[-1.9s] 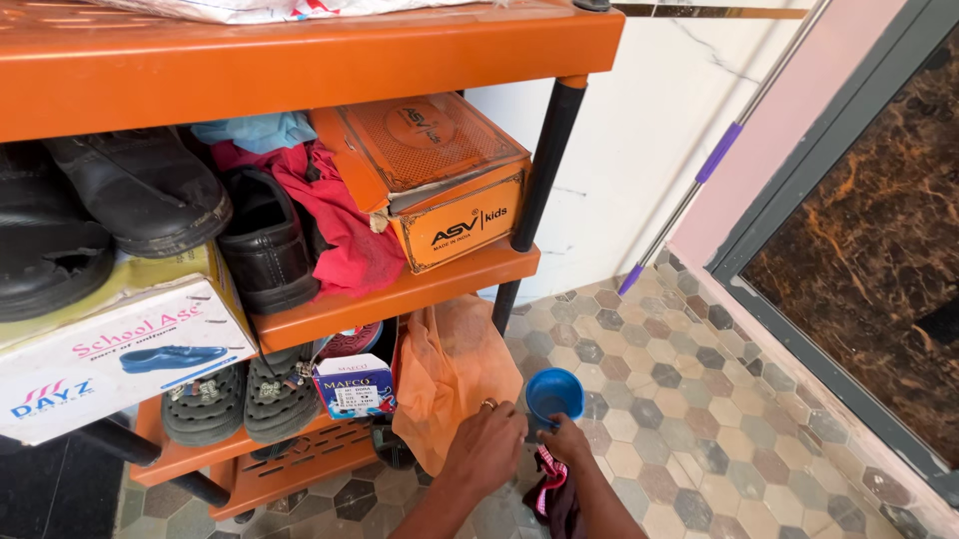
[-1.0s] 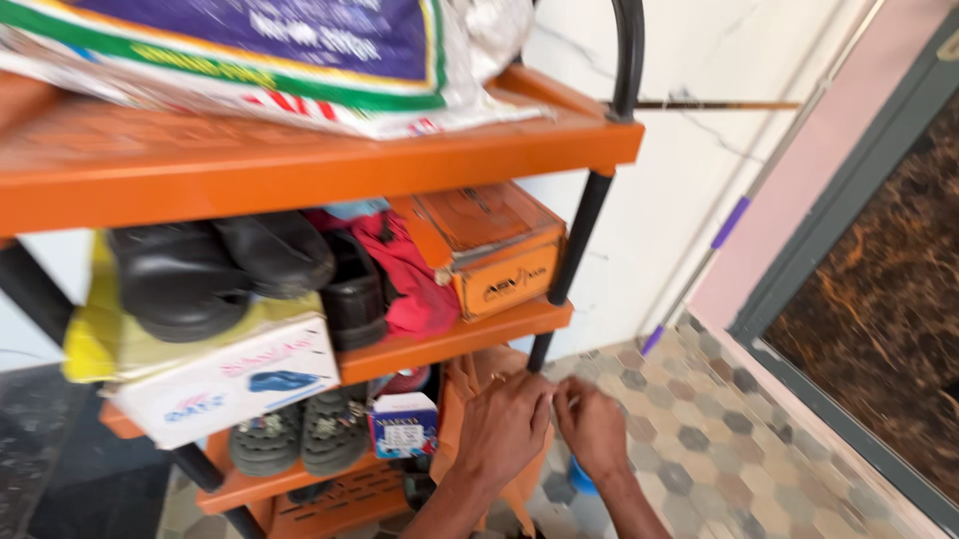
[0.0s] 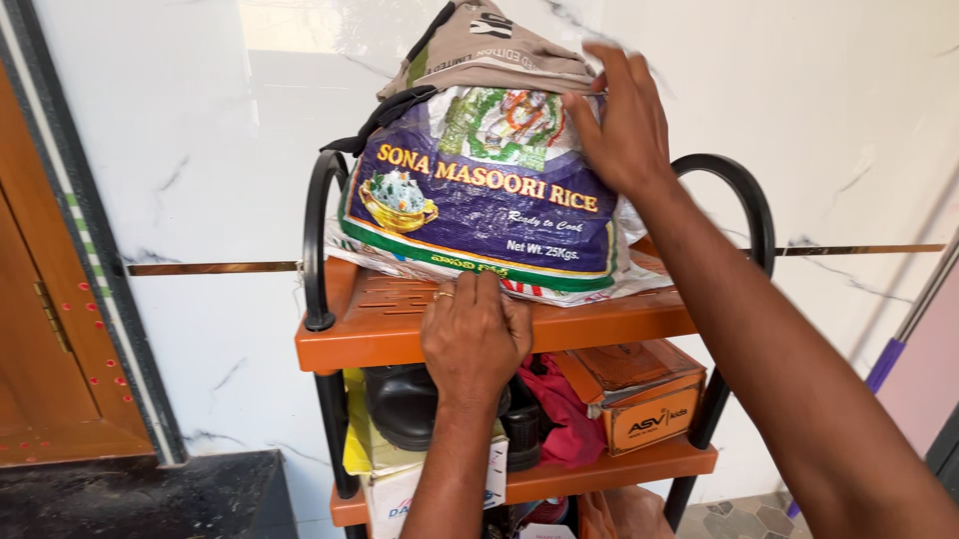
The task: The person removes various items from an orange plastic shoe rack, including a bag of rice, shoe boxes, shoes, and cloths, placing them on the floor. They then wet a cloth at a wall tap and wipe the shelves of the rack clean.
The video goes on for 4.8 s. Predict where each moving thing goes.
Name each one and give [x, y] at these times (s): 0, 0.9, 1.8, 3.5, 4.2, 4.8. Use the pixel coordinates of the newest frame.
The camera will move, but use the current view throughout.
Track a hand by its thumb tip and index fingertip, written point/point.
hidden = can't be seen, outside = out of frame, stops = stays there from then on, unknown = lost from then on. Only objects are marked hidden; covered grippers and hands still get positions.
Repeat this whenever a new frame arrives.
purple and white rice bag: [482, 202] [482, 202] [493, 177] [752, 201] hidden outside
beige, green and black garment: [487, 52] [700, 89] [653, 142] outside outside hidden
left hand: [509, 301]/[491, 298] [513, 310]/[501, 311] [517, 308]/[505, 304] [502, 321]/[484, 313] [583, 482]/[649, 470] outside
right hand: [566, 97]/[590, 47] outside [569, 126]/[596, 97] outside outside outside

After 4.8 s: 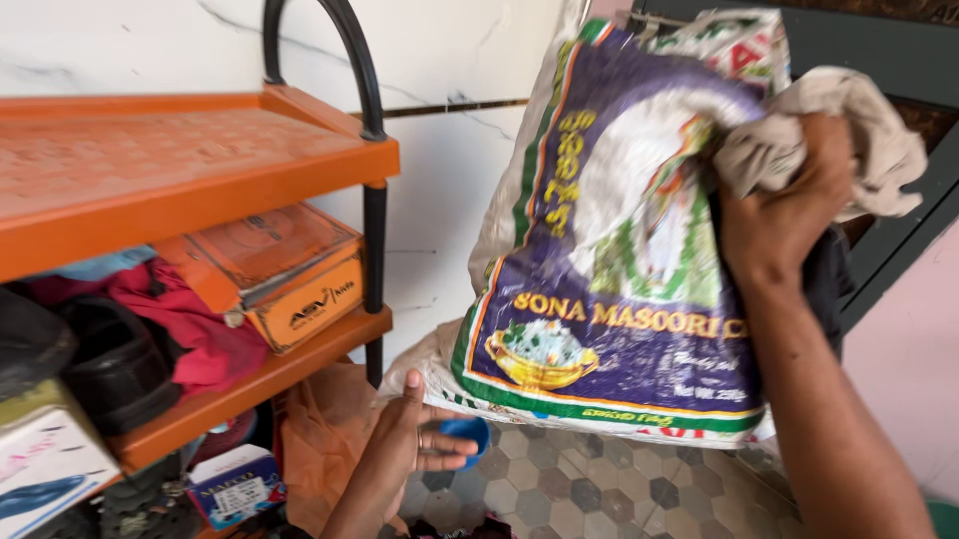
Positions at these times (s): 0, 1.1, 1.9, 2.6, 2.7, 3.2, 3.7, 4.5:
purple and white rice bag: [622, 247] [476, 283] [442, 353] stops
beige, green and black garment: [824, 157] [558, 270] [504, 342] [493, 365] [498, 349] [436, 309] stops
left hand: [411, 372]/[457, 407] [501, 381]/[476, 368] [496, 381]/[449, 328] [461, 395]/[457, 376] [454, 396]/[453, 381] [441, 388]/[446, 377] [226, 353]/[214, 327] outside
right hand: [734, 160]/[768, 148] [519, 282]/[524, 256] [530, 296]/[508, 293] [523, 353]/[537, 346] [530, 327]/[547, 324] [486, 292]/[479, 290] [357, 319]/[351, 314] [240, 323]/[247, 279]

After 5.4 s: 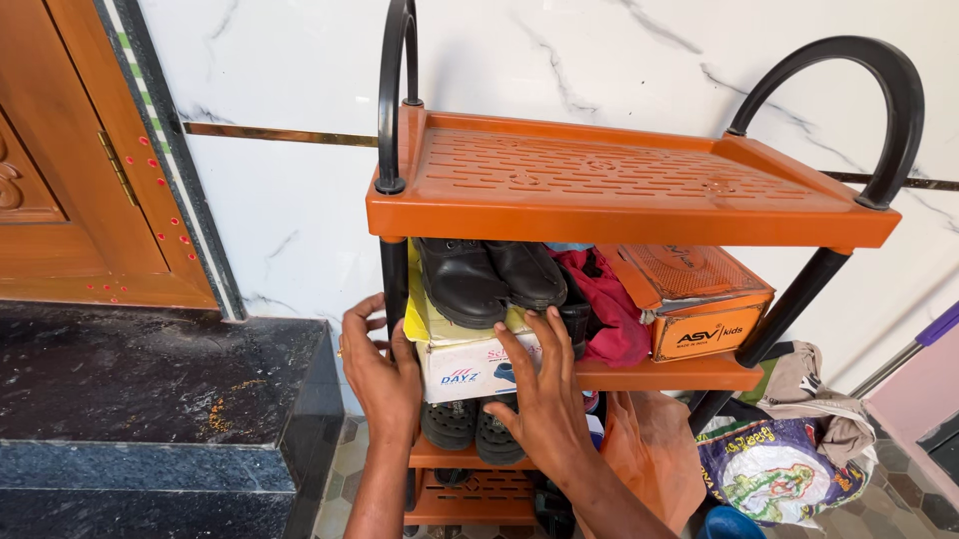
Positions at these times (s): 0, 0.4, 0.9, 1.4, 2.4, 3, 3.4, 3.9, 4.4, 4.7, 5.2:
yellow and white shoe box with pair of black shoes: [479, 322] [483, 321] [500, 349] [510, 352] [520, 353] [608, 399] [753, 461] outside outside outside outside
left hand: [401, 324]/[385, 300] [405, 323]/[388, 305] [410, 320]/[387, 305] [425, 374]/[412, 352] [444, 362]/[416, 330] [554, 497]/[473, 413] outside/[588, 468] outside/[763, 482] outside/[878, 538] outside outside
right hand: [489, 406]/[500, 329] [514, 389]/[501, 331] [540, 427]/[534, 372] [540, 452]/[604, 361] [606, 365]/[564, 374] [766, 456]/[693, 436] outside/[855, 533] outside outside outside outside

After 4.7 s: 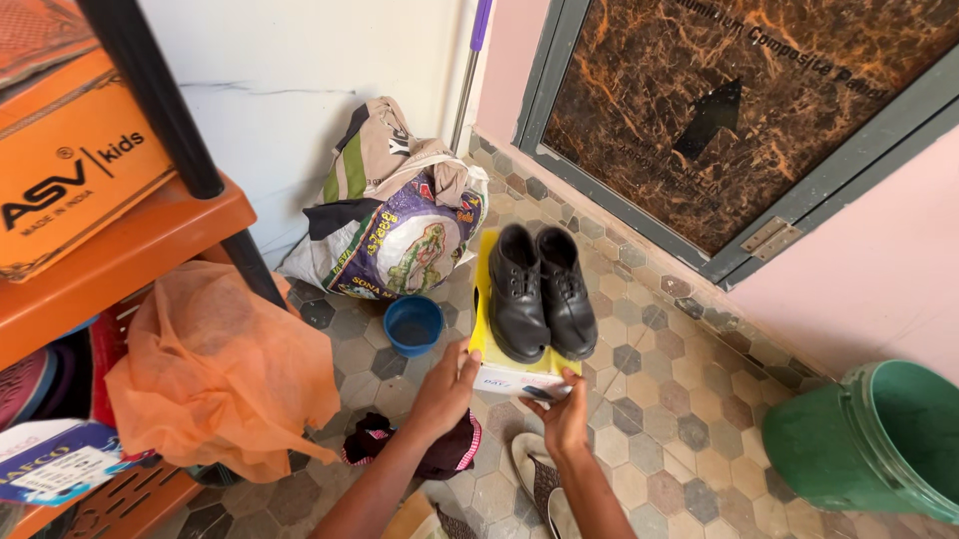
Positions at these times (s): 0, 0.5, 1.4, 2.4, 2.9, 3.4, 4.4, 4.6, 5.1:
yellow and white shoe box with pair of black shoes: [532, 311] [515, 321] [495, 325] stops
left hand: [474, 353]/[471, 343] [479, 380]/[469, 371] [486, 364]/[487, 350] outside outside outside outside outside outside
right hand: [570, 372]/[551, 364] [542, 372]/[536, 371] [517, 359]/[526, 355] outside outside outside outside outside outside

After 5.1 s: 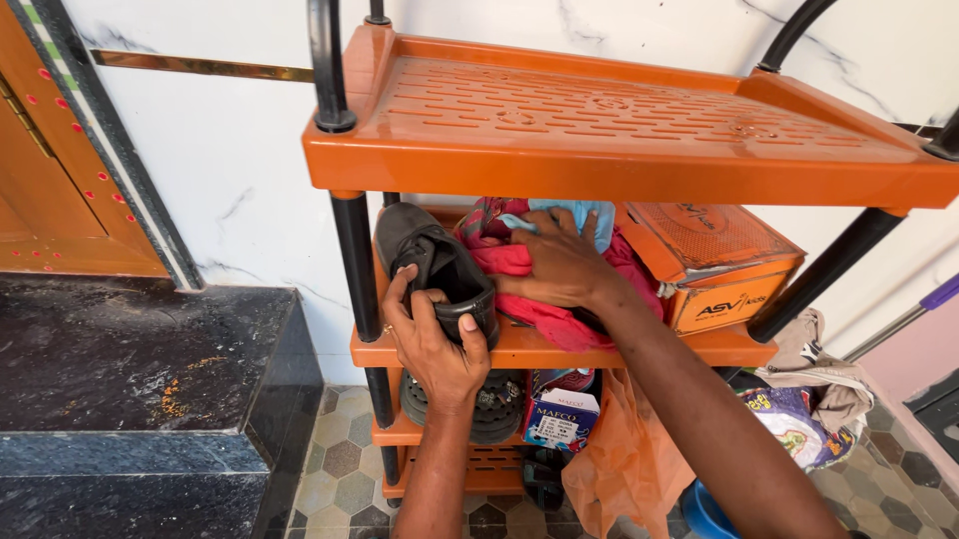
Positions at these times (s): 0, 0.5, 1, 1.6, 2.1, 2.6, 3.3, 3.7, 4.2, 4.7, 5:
single black shoe: [437, 273] [437, 278] [437, 276] [454, 291] stops
bundle of red, blue and patterned cloths: [551, 266] [559, 258] [550, 260] [555, 275] [553, 284] [573, 279] [573, 282] [586, 296] [572, 279] [552, 276] [557, 279]
orange ASV shoe box: [716, 262] [716, 262] [716, 262] [716, 262] [716, 262] [716, 262] [716, 262] [716, 262] [710, 242] [710, 261] [732, 306]
left hand: [467, 308]/[446, 301] [467, 308]/[446, 301] [467, 306]/[443, 298] [504, 343]/[456, 240] [536, 369]/[576, 251] [533, 322]/[552, 267] [554, 333]/[605, 259] [608, 308]/[644, 283] [561, 305]/[573, 286] [544, 313]/[554, 286] [560, 344]/[566, 280]
right hand: [503, 292]/[512, 235] [555, 223]/[590, 183] [609, 225]/[622, 197] [555, 327]/[525, 272] [634, 365]/[609, 294] [694, 307]/[693, 300] [655, 343]/[635, 325] [713, 333]/[714, 284] [694, 329]/[690, 272] [671, 356]/[661, 308] [697, 416]/[692, 352]

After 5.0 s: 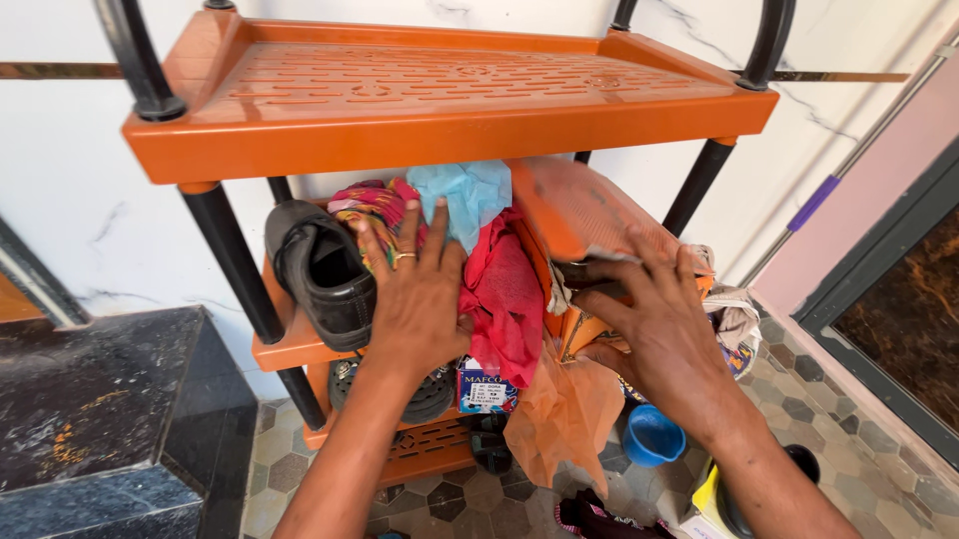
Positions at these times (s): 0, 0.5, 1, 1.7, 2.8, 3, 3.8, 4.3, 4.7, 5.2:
bundle of red, blue and patterned cloths: [472, 258] [428, 239] stops
orange ASV shoe box: [599, 252] [616, 272] [600, 256] [738, 357] [829, 432] [823, 433] [820, 426] [805, 439] stops
orange plastic shoe rack: [457, 284] [457, 284] [457, 284] [457, 284] [457, 284] [457, 284] [457, 284] [457, 284] [459, 291] [404, 281]
left hand: [461, 315]/[457, 253] [559, 376]/[565, 316] [570, 369]/[562, 312] [705, 410]/[701, 377] [754, 490]/[757, 414] [741, 510]/[779, 442] [748, 480]/[774, 431] [643, 342]/[650, 306] [536, 331]/[544, 279] [544, 360]/[563, 321]
right hand: [587, 356]/[574, 299] [627, 346]/[656, 231] [600, 370]/[612, 289] [763, 490]/[842, 418] [783, 498]/[803, 454] [781, 491]/[795, 458] [780, 466]/[809, 430] [656, 298]/[680, 257] [630, 249]/[643, 242] [673, 301]/[689, 300]

